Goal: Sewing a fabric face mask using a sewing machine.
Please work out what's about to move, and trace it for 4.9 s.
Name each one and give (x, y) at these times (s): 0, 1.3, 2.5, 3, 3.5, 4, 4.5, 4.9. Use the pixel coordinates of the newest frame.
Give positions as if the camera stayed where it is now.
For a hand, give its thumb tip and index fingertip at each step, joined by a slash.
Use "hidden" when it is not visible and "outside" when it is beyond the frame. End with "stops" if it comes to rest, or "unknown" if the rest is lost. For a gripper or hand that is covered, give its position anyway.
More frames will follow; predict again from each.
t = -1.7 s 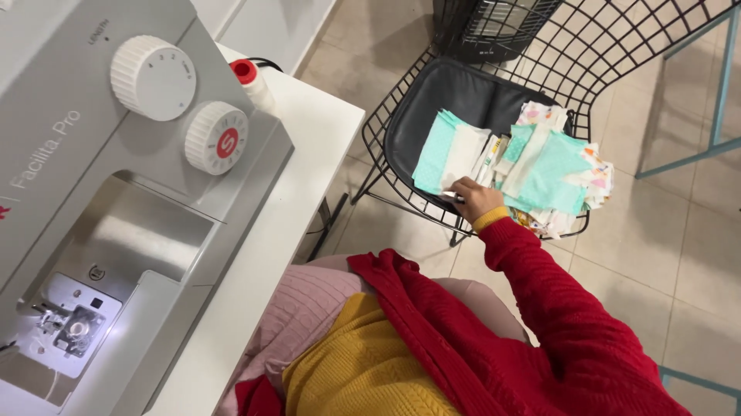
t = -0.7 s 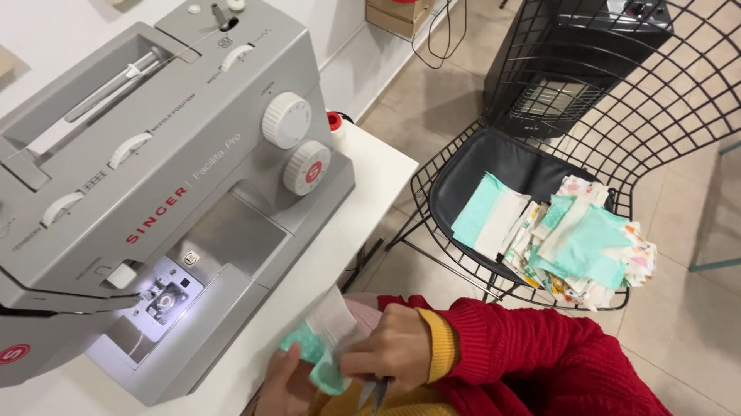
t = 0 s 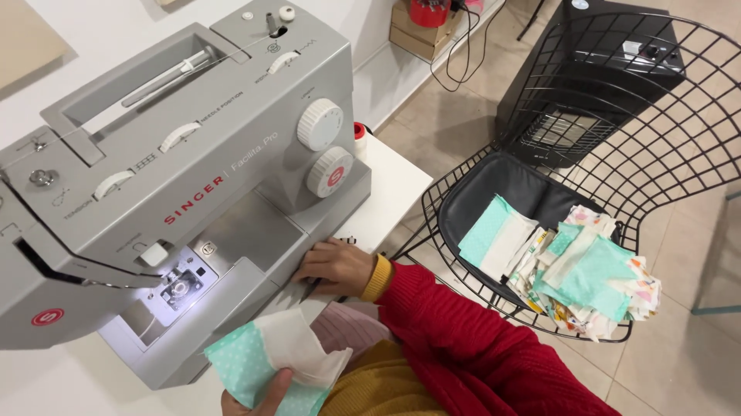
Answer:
mint polka-dot and white fabric mask piece: (278, 362) hidden (290, 367) (289, 348) (296, 339) (300, 354) (298, 356) (304, 352)

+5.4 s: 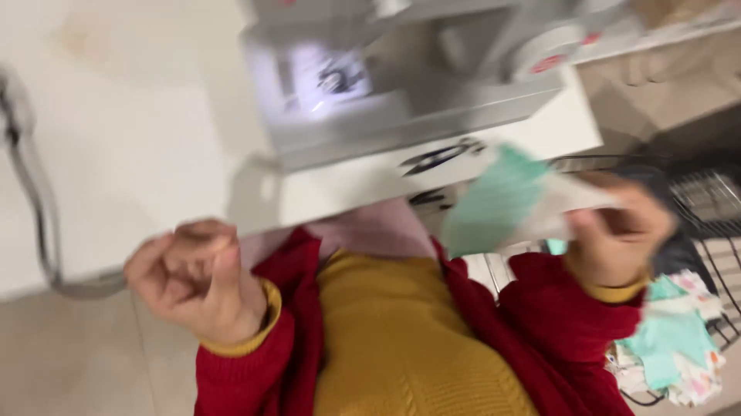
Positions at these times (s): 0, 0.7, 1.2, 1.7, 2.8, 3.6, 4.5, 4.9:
mint polka-dot and white fabric mask piece: (521, 203) (522, 182) (522, 189) (472, 210) (378, 222) (363, 191) (350, 187) (351, 172)
left hand: (224, 237)/(164, 231) (194, 249)/(127, 247) (203, 240)/(142, 231) (299, 234)/(273, 214) (209, 95)/(209, 91) (370, 166)/(359, 161) (372, 166)/(372, 147) (351, 153)/(350, 134)
right hand: (576, 211)/(584, 203) (581, 174)/(547, 154) (581, 182)/(585, 176) (504, 206)/(505, 198) (401, 201)/(398, 195) (397, 159)/(404, 152) (379, 170)/(383, 151) (374, 197)/(390, 187)

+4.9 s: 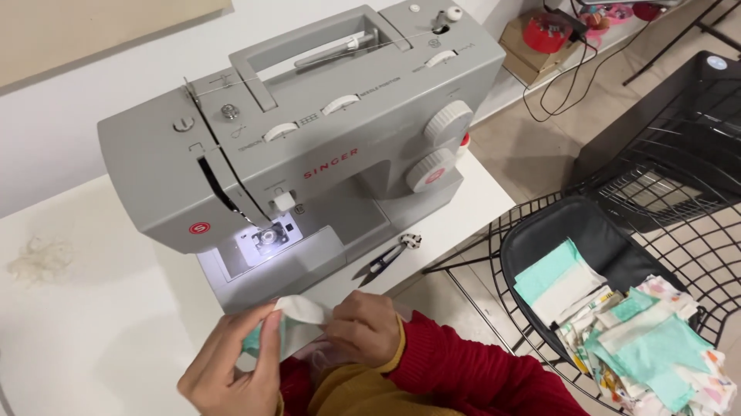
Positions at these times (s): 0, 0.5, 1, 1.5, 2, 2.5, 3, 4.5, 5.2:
mint polka-dot and white fabric mask piece: (287, 327) (322, 366) (318, 355) (297, 336) (275, 323) (265, 308) (260, 302) (248, 292) (251, 293)
left hand: (280, 313)/(273, 300) (303, 358)/(303, 344) (307, 356)/(302, 346) (280, 308)/(280, 295) (263, 268)/(258, 263) (268, 291)/(259, 270) (272, 287)/(259, 260) (192, 258)/(187, 250) (200, 255)/(191, 250)
right hand: (318, 333)/(327, 324) (335, 385)/(323, 334) (321, 365)/(320, 342) (310, 310)/(302, 286) (293, 272)/(278, 264) (283, 261)/(267, 250) (310, 195)/(298, 183) (307, 266)/(270, 261) (312, 273)/(273, 268)

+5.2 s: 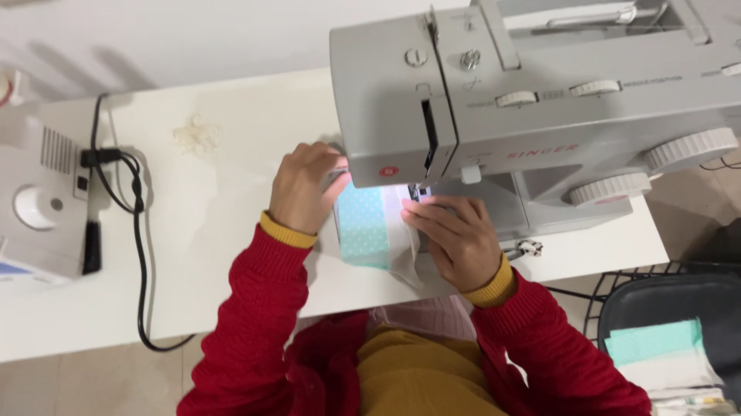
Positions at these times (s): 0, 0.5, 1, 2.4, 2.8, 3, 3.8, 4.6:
left hand: (343, 170)/(338, 162) (325, 150)/(323, 153) (392, 228)/(400, 202) (395, 234)/(404, 202) (395, 236)/(405, 203) (395, 237)/(406, 201) (354, 166)/(362, 159) (298, 163)/(291, 149)
right hand: (437, 233)/(408, 212) (435, 232)/(407, 212) (436, 235)/(410, 218) (489, 182)/(466, 181) (497, 202)/(477, 183) (464, 224)/(442, 209) (426, 225)/(412, 216) (443, 255)/(438, 241)

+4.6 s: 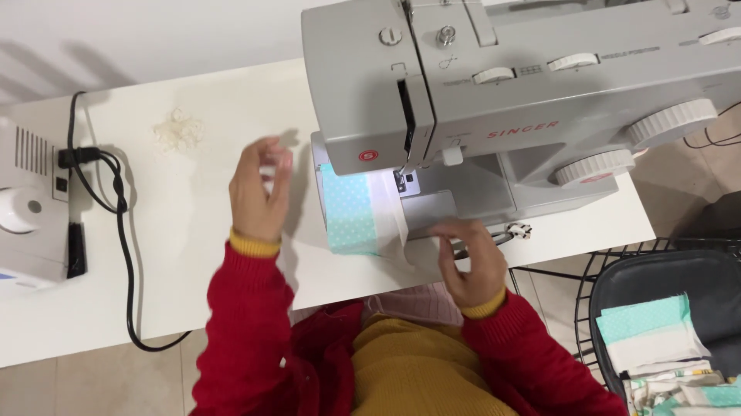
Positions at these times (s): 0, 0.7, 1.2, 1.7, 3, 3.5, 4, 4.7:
mint polka-dot and white fabric mask piece: (362, 210) (375, 223) (373, 230) (375, 231) (372, 230) (370, 229) (369, 230) (376, 237)
left hand: (284, 161)/(277, 147) (403, 287)/(405, 269) (397, 288)/(399, 280) (415, 293)/(401, 263) (411, 285)/(413, 282) (409, 284)/(410, 279) (398, 279)/(397, 271) (385, 221)/(382, 194)
right hand: (436, 246)/(431, 232) (418, 292)/(432, 283) (424, 301)/(421, 283) (429, 291)/(431, 284) (429, 291)/(432, 282) (432, 300)/(437, 296) (417, 294)/(416, 289) (417, 292)/(419, 290)

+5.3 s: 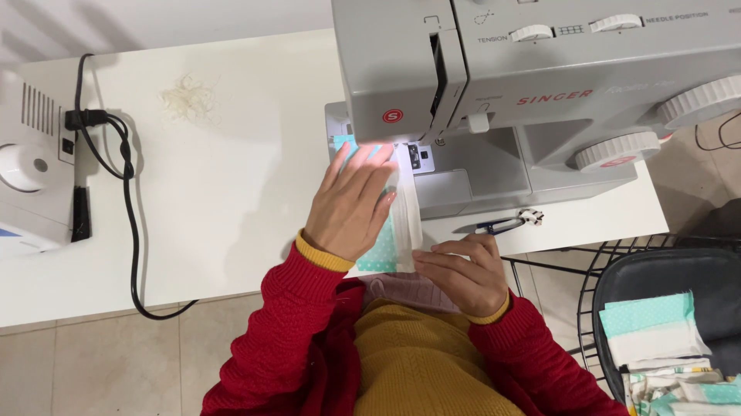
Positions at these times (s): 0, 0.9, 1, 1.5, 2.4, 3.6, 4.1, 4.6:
mint polka-dot and white fabric mask piece: (382, 211) (371, 192) (370, 189) (371, 176) (368, 167) (360, 155) (356, 153) (342, 142)
left hand: (391, 192)/(391, 165) (393, 209)/(389, 170) (392, 207)/(389, 168) (392, 205)/(386, 161) (329, 162)/(319, 117) (375, 208)/(382, 182) (380, 206)/(381, 172) (375, 192)/(380, 160)
right hand: (419, 268)/(421, 264) (415, 257)/(414, 252) (416, 254)/(415, 248) (414, 236)/(413, 230) (412, 215)/(412, 208) (413, 197)/(404, 182) (417, 187)/(401, 167) (415, 175)/(400, 156)

